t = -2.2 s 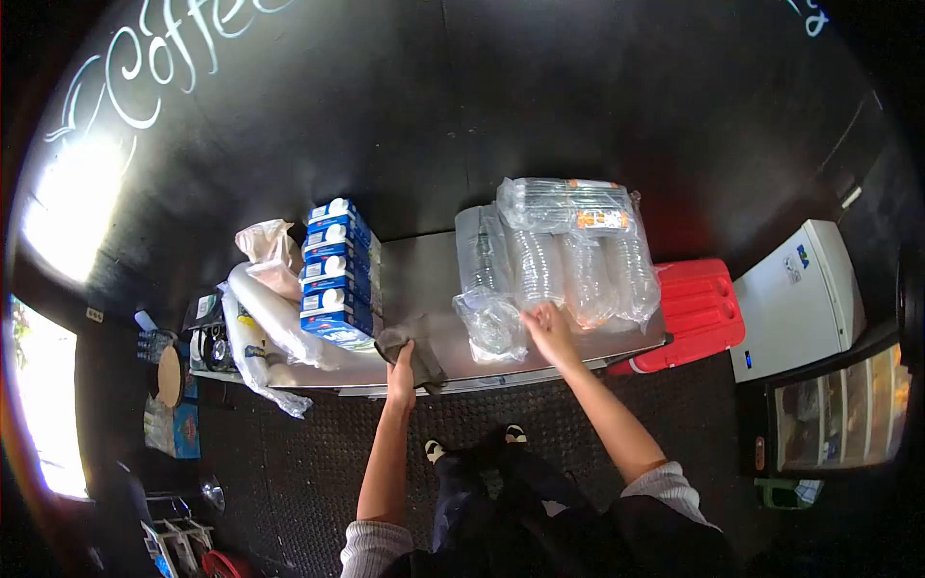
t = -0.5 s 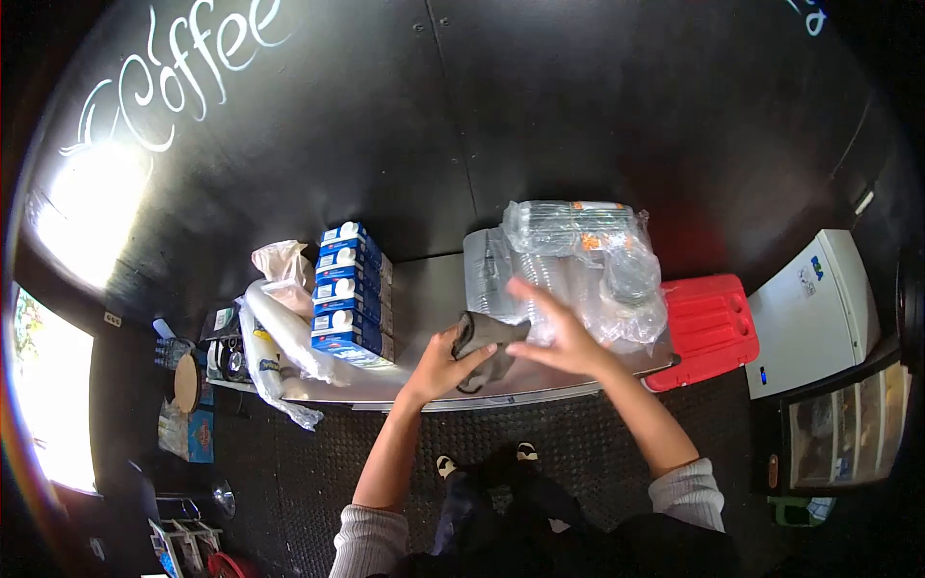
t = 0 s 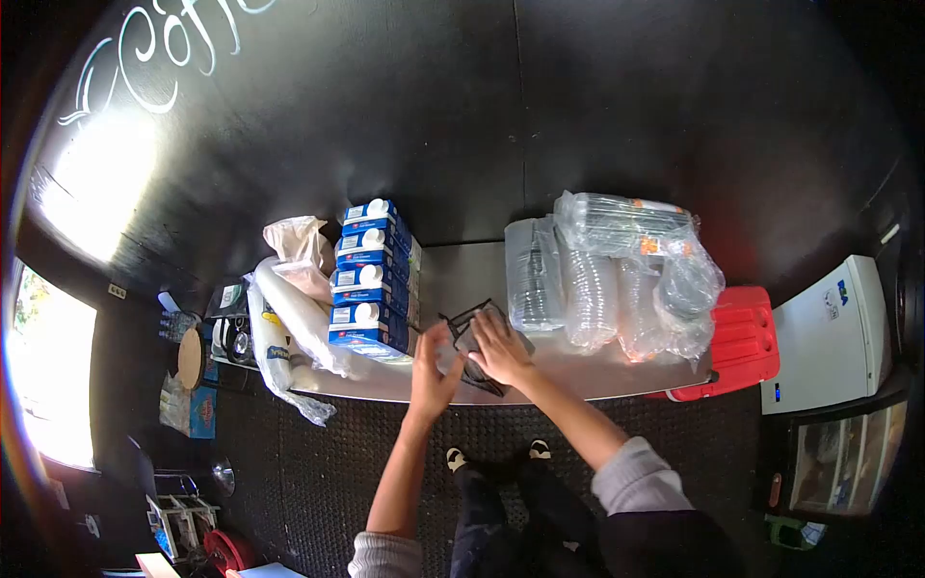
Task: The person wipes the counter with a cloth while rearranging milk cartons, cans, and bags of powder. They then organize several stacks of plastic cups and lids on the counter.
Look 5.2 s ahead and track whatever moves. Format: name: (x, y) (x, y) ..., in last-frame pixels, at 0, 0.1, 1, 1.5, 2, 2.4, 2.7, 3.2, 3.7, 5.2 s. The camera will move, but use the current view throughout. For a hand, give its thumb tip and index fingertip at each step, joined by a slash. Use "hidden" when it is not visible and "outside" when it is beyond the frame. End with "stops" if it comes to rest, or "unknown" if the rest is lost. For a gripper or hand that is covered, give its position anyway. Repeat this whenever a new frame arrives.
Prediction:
dark gray cloth: (486, 347) (479, 348) (505, 380) (455, 281) (467, 329) (512, 333) (495, 305) (395, 380) (469, 344) (571, 366)
frosted sleeve of flat lids: (535, 276) (535, 276) (514, 276) (454, 379) (441, 407) (440, 419) (410, 435) (345, 451) (411, 432) (456, 419)
left hand: (462, 355)/(445, 326) (467, 357)/(450, 328) (514, 297)/(498, 282) (451, 424)/(430, 376) (436, 447)/(422, 405) (435, 458)/(419, 420) (405, 474)/(395, 437) (341, 485)/(339, 453) (398, 470)/(396, 426) (437, 456)/(439, 423)
right hand: (472, 354)/(474, 319) (468, 355)/(475, 321) (505, 380)/(507, 350) (445, 306)/(448, 274) (467, 354)/(448, 337) (503, 336)/(515, 307) (477, 314)/(483, 289) (381, 404)/(375, 382) (454, 379)/(446, 351) (573, 398)/(573, 372)

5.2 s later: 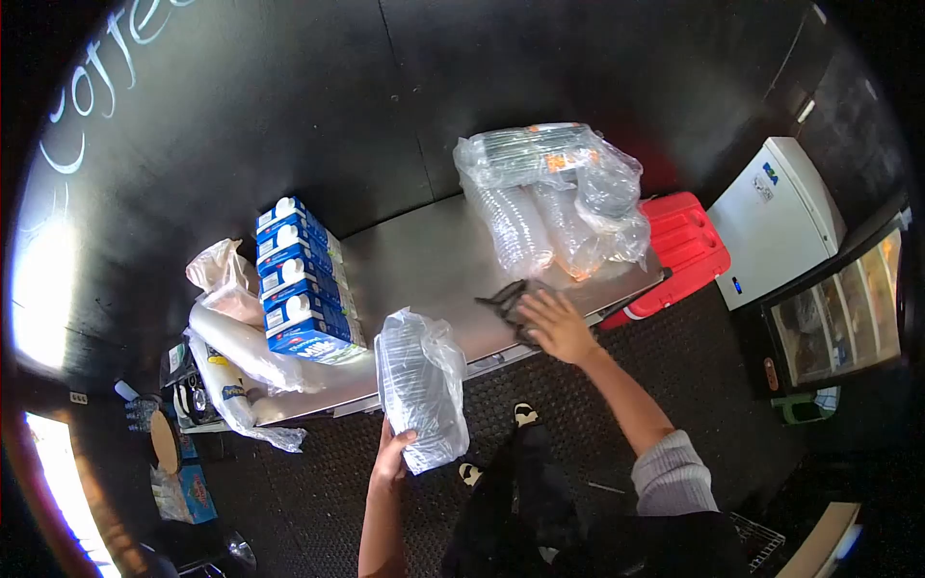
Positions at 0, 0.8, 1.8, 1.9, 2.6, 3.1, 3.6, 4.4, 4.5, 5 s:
dark gray cloth: (520, 308) (584, 311) (584, 288) (585, 288) (582, 297) stops
frosted sleeve of flat lids: (421, 390) (447, 315) (455, 235) stops
sleeve of plastic cups with yellow label: (224, 387) (224, 387) (224, 387) (224, 387) (224, 387) (209, 389) (196, 404) (174, 375) (189, 367) (276, 293)
left hand: (415, 434)/(406, 403) (448, 346)/(435, 329) (480, 245)/(430, 239) (484, 245)/(423, 239) (256, 429)/(248, 431) (240, 428)/(241, 434) (215, 451)/(221, 450) (240, 470)/(234, 461) (247, 468)/(240, 454) (296, 440)/(335, 410)
right hand: (531, 332)/(522, 305) (602, 333)/(596, 312) (549, 285)/(543, 266) (542, 288)/(536, 268) (321, 430)/(318, 425) (246, 460)/(248, 454) (179, 416)/(199, 413) (187, 435)/(192, 405) (201, 431)/(207, 404) (325, 423)/(334, 343)

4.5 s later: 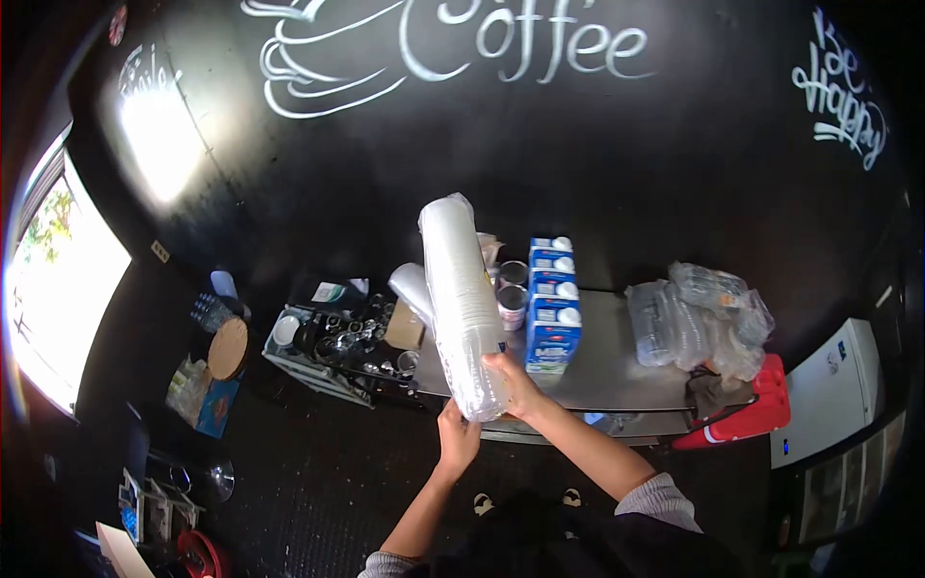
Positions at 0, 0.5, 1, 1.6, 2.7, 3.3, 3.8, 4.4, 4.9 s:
sleeve of plastic cups with yellow label: (465, 308) (621, 299) (621, 320) (587, 335) stops
sleeve of clear plastic cups: (410, 289) (410, 289) (410, 289) (410, 289) (446, 306) (413, 310) (613, 290) (669, 328) (665, 332)
left hand: (477, 411)/(482, 397) (616, 386)/(626, 382) (636, 393)/(619, 380) (597, 397)/(561, 374) (461, 365)/(451, 370) (453, 381)/(442, 373) (594, 419)/(563, 380) (609, 402)/(561, 394) (602, 393)/(586, 386)
right hand: (483, 359)/(473, 344) (640, 381)/(646, 342) (626, 377)/(631, 361) (590, 372)/(593, 363) (477, 344)/(494, 331) (453, 379)/(462, 363) (570, 396)/(585, 351) (625, 383)/(650, 359) (630, 374)/(631, 368)

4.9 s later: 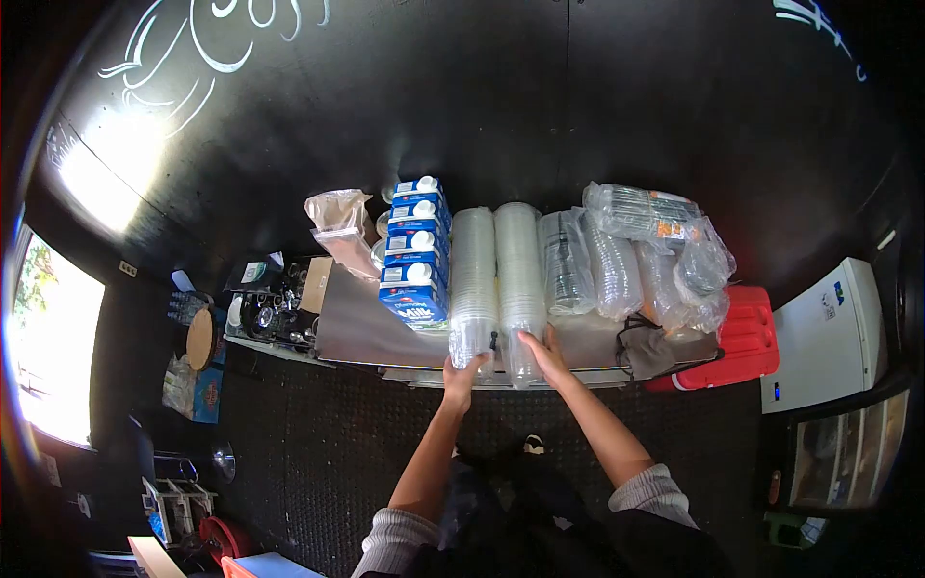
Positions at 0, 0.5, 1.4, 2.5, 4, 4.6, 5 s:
small bag of clear lids: (704, 266) (704, 266) (704, 266) (719, 271) (702, 253) (638, 252) (503, 332)
sleeve of plastic cups with yellow label: (473, 289) (475, 287) (478, 288) (461, 267) stops
sleeve of clear plastic cups: (520, 292) (521, 291) (525, 290) (542, 273) stops
pack of black straws with orange label: (643, 212) (643, 212) (643, 212) (658, 215) (506, 238) stops
left hand: (485, 356)/(474, 346) (476, 350)/(460, 345) (518, 365)/(500, 334) (645, 234)/(657, 185) (671, 274)/(662, 274) (593, 243)/(613, 238) (456, 326)/(472, 318)
right hand: (520, 333)/(535, 321) (517, 343)/(549, 321) (524, 365)/(545, 331) (705, 293)/(704, 275) (713, 261)/(710, 256) (645, 252)/(644, 231) (510, 323)/(512, 308)

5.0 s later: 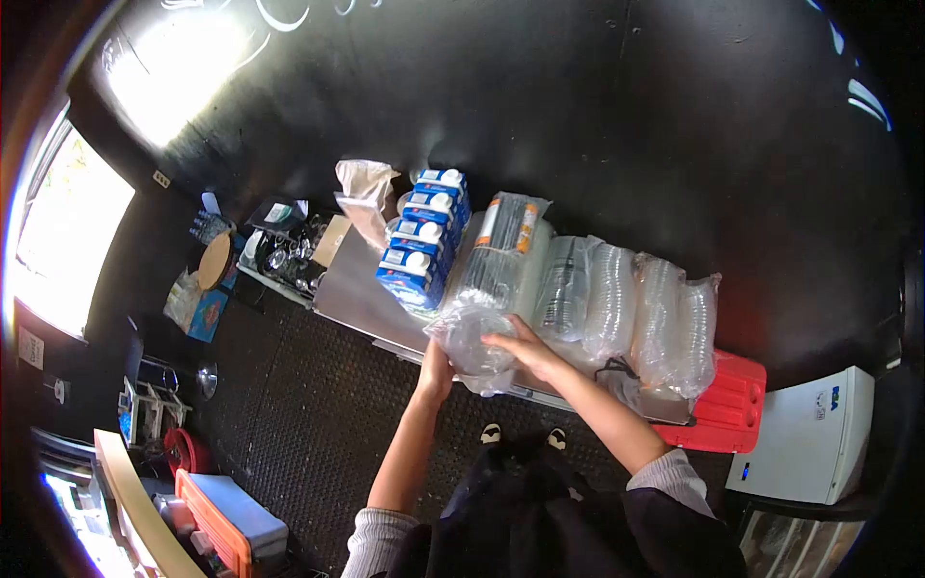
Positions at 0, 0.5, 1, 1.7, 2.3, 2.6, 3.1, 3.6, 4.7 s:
frosted sleeve of flat lids: (565, 289) (565, 289) (564, 277) (566, 287) (504, 231) (472, 226) (475, 230) (483, 236) (478, 226)
pack of black straws with orange label: (500, 251) (500, 251) (500, 251) (500, 251) (500, 251) (500, 251) (500, 251) (528, 254) (532, 243)
left hand: (437, 321)/(456, 318) (419, 323)/(405, 301) (551, 318)/(550, 303) (555, 287)/(552, 284) (472, 236)/(475, 220) (435, 231)/(437, 220) (439, 231)/(434, 225) (493, 258)/(462, 233) (504, 273)/(521, 264)
right hand: (485, 334)/(496, 318) (484, 342)/(506, 325) (564, 299)/(574, 292) (590, 286)/(591, 288) (527, 238)/(526, 234) (478, 238)/(481, 235) (546, 299)/(556, 284) (523, 306)/(540, 290) (510, 290)/(531, 266)

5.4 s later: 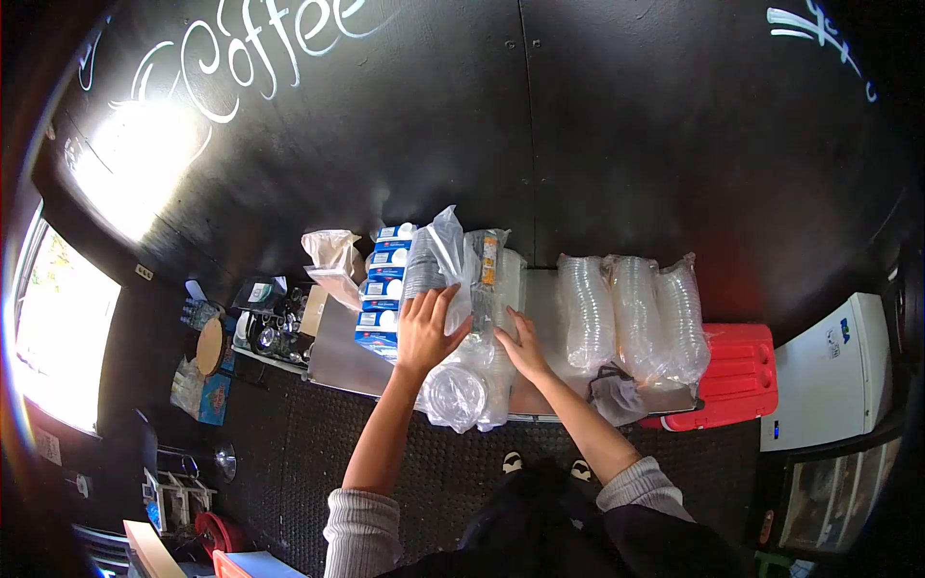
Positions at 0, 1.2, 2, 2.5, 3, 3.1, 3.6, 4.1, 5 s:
left hand: (467, 317)/(457, 286) (467, 322)/(453, 286) (452, 297)/(407, 274) (453, 303)/(395, 269) (450, 298)/(406, 257) (447, 296)/(403, 255) (439, 289)/(417, 269) (424, 279)/(411, 276) (408, 276)/(407, 276)
right hand: (494, 330)/(509, 307) (488, 334)/(507, 313) (465, 337)/(490, 312) (464, 338)/(489, 313) (465, 338)/(490, 315) (465, 338)/(489, 315) (467, 338)/(491, 314) (467, 339)/(490, 315) (476, 341)/(504, 317)

